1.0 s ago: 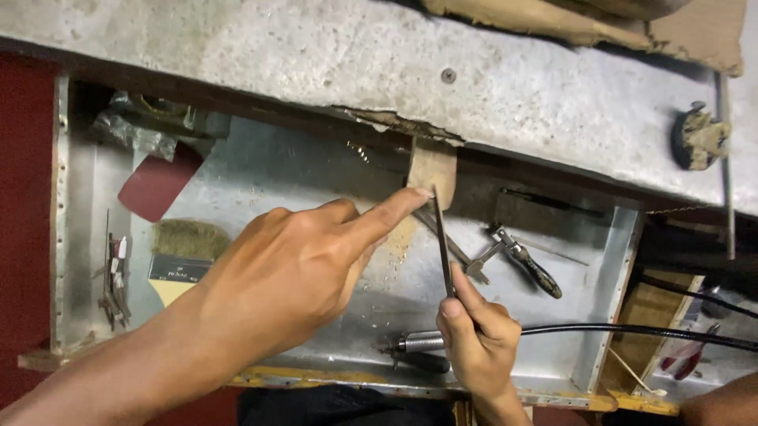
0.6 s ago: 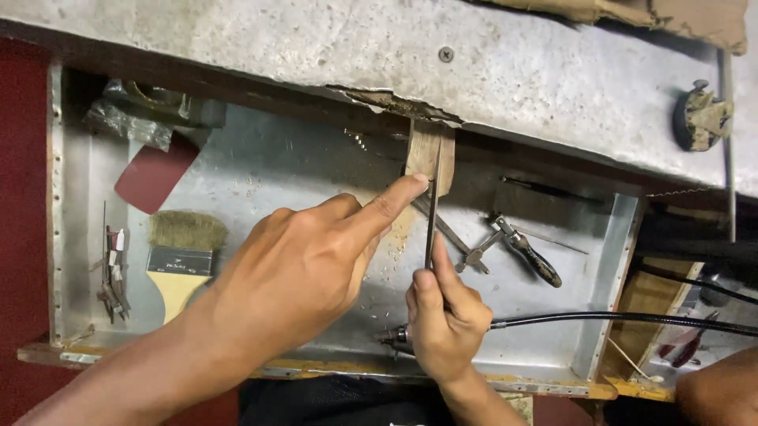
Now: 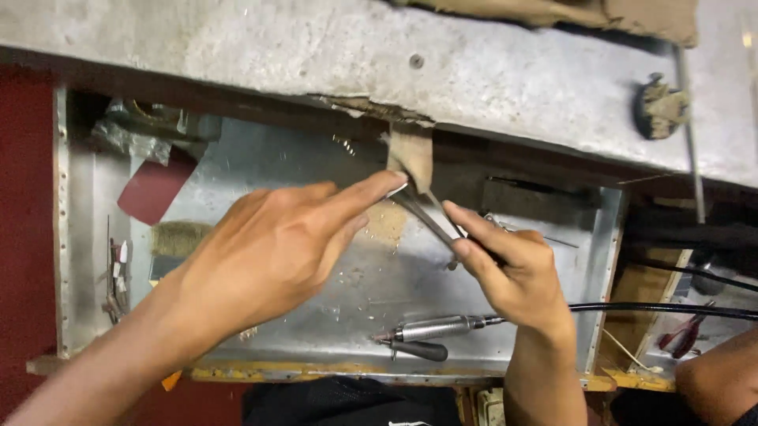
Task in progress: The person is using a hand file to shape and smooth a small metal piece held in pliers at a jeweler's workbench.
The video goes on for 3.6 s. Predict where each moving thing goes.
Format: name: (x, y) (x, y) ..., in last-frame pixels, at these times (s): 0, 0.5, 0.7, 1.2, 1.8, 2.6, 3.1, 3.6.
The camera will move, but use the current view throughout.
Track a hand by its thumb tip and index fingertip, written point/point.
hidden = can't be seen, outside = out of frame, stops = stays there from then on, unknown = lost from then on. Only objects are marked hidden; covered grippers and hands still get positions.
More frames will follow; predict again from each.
metal hand file: (441, 213) (472, 231) (472, 238) (508, 224) (435, 225) (433, 235) (428, 216) (435, 230)
red-handled pliers: hidden (382, 300) (383, 298) (387, 295) (356, 210) (359, 215) (365, 216) (365, 216)
small metal piece: (399, 188) (442, 290) (437, 287) (444, 280) (424, 191) hidden hidden hidden
left hand: (359, 228)/(400, 177) (373, 321)/(419, 282) (374, 318)/(420, 278) (376, 311)/(426, 269) (340, 211)/(416, 185) (332, 207)/(416, 188) (343, 207)/(421, 184) (340, 208)/(418, 188)
right hand: (456, 251)/(454, 212) (447, 293)/(444, 278) (437, 293)/(440, 277) (449, 286)/(458, 257) (453, 281)/(455, 244) (452, 288)/(456, 255) (442, 274)/(450, 241) (448, 283)/(453, 251)

